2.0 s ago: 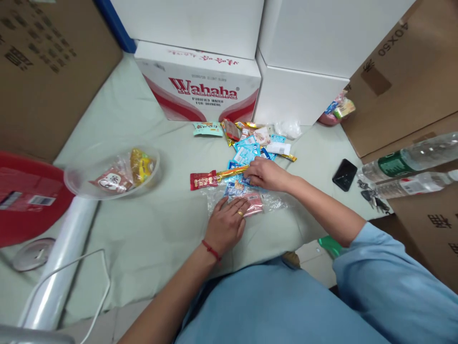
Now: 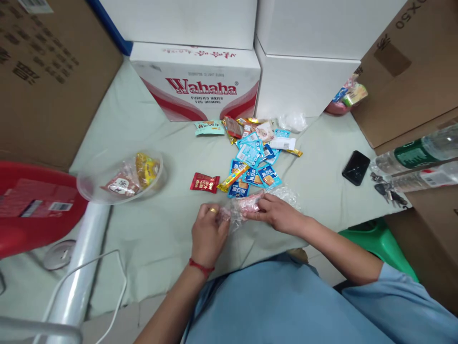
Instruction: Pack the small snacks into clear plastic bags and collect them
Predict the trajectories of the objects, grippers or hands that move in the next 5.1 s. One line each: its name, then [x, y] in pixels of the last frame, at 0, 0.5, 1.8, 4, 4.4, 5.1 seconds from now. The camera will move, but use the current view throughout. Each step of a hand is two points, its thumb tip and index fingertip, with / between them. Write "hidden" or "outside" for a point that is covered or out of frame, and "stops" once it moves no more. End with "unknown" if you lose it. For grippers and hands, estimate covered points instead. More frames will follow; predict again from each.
pink snack packet in clear plastic: [247, 204] [252, 197] [231, 208] [138, 154] stops
clear plastic bag: hidden hidden hidden [288, 118] [277, 125] [267, 179]
left hand: [230, 212]/[226, 217] [264, 216]/[259, 203] [220, 221]/[228, 216] unknown
right hand: [258, 216]/[243, 216] [264, 224]/[253, 220] [230, 219]/[229, 206] [297, 112]/[294, 117] [277, 118]/[275, 122] [288, 169]/[286, 174]

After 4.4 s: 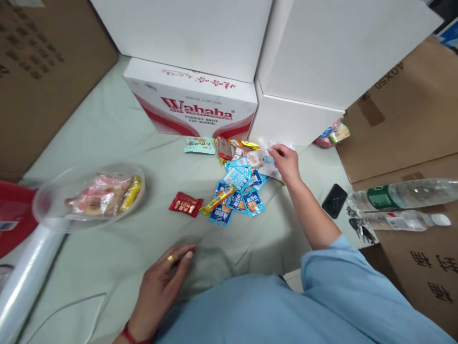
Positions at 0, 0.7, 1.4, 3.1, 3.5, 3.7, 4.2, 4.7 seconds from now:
clear plastic bag: [267, 156] [250, 211] [287, 199] [269, 213] [269, 209] [271, 212] [240, 221] [277, 209]
white tub of snacks: hidden hidden [128, 134] hidden [182, 166] [184, 162] stops
dark red snack packet: [185, 204] [185, 204] [185, 204] [185, 204] [185, 204] [185, 204] [203, 192] [203, 193]
left hand: [193, 254]/[197, 248] [249, 214]/[240, 203] [268, 159]/[252, 140] unknown
right hand: [268, 149]/[266, 152] [272, 206]/[270, 208] [307, 203]/[303, 203] [286, 208]/[283, 210] [284, 204]/[282, 207] [289, 208]/[287, 212] [249, 210]/[249, 214] [279, 210]/[280, 203]

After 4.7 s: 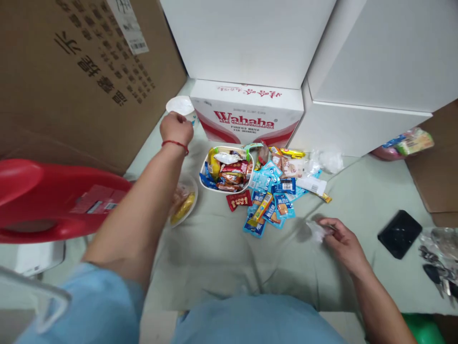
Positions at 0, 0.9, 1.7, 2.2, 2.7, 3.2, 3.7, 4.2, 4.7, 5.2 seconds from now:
clear plastic bag: [317, 230] [331, 267] [320, 266] [320, 269] [340, 245] [359, 220] [425, 300] [359, 263] [312, 236] [282, 239]
white paper cup with blue print: [182, 110] [166, 104] [295, 243] [290, 245] [297, 240] [309, 241] [394, 242] hidden hidden hidden
crumpled wad of plastic bags: [180, 105] [157, 94] [292, 239] [292, 244] [309, 194] [323, 154] stops
left hand: [189, 121]/[186, 121] [164, 114]/[162, 112] [277, 260]/[286, 258] [272, 251]/[281, 249] [277, 252]/[283, 255] [294, 254]/[295, 262] [300, 261]/[313, 249] [242, 258]/[243, 249] [290, 233]/[284, 230] [270, 233]/[264, 235]
right hand: [320, 233]/[320, 225] [347, 258]/[319, 245] [290, 243]/[285, 224] [296, 248]/[290, 239] unknown

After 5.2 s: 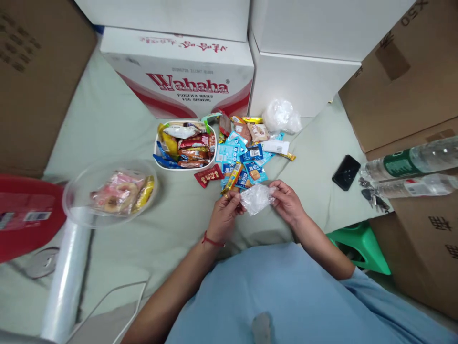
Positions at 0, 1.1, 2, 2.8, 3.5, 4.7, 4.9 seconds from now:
clear plastic bag: [255, 199] [263, 201] [255, 206] [258, 212] [245, 215] [262, 208] [261, 210]
left hand: [242, 195]/[239, 201] [255, 195]/[250, 199] [233, 207]/[224, 204] [264, 196]/[256, 202] [213, 212]/[210, 216] [240, 217]/[245, 211] [239, 218]/[243, 210]
right hand: [269, 191]/[269, 189] [277, 187]/[277, 190] [270, 187]/[271, 191] [266, 206]/[261, 203] [280, 187]/[279, 191] [291, 209]/[288, 216] [276, 214]/[276, 222]

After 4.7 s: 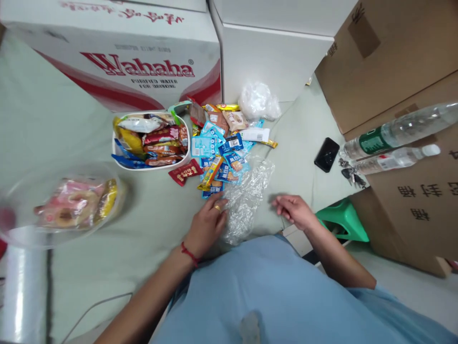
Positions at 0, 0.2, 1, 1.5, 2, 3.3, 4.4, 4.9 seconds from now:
clear plastic bag: [247, 199] [246, 200] [249, 203] [248, 208] [246, 211] [203, 206] [208, 197] [220, 192]
left hand: [225, 211]/[230, 204] [224, 211]/[228, 203] [245, 204]/[245, 205] [257, 187]/[248, 189] [254, 188]/[248, 191] [139, 223]/[131, 221] [169, 207]/[172, 185] [191, 199]/[201, 194]
right hand: [276, 196]/[274, 203] [261, 203]/[263, 211] [258, 199]/[259, 200] [255, 202]/[248, 197] [249, 205]/[250, 203] [250, 191]/[256, 193] [244, 186]/[249, 188] [246, 182]/[252, 183]

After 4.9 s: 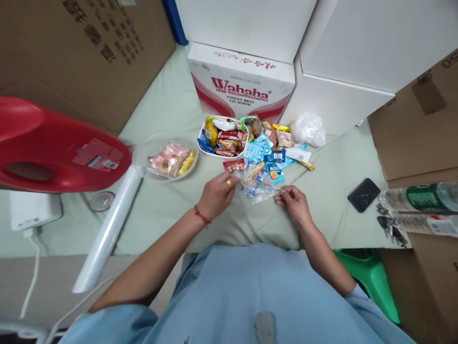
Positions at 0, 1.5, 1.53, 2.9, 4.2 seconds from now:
clear plastic bag: [256, 189] [253, 189] [255, 188] [236, 214] [238, 215]
left hand: [236, 185]/[242, 185] [240, 172]/[239, 173] [241, 174]/[241, 176] [250, 252]/[256, 242] [215, 263]/[230, 254]
right hand: [279, 190]/[282, 193] [273, 185]/[278, 188] [273, 185]/[278, 187] [273, 184]/[278, 187] [274, 181]/[278, 184]

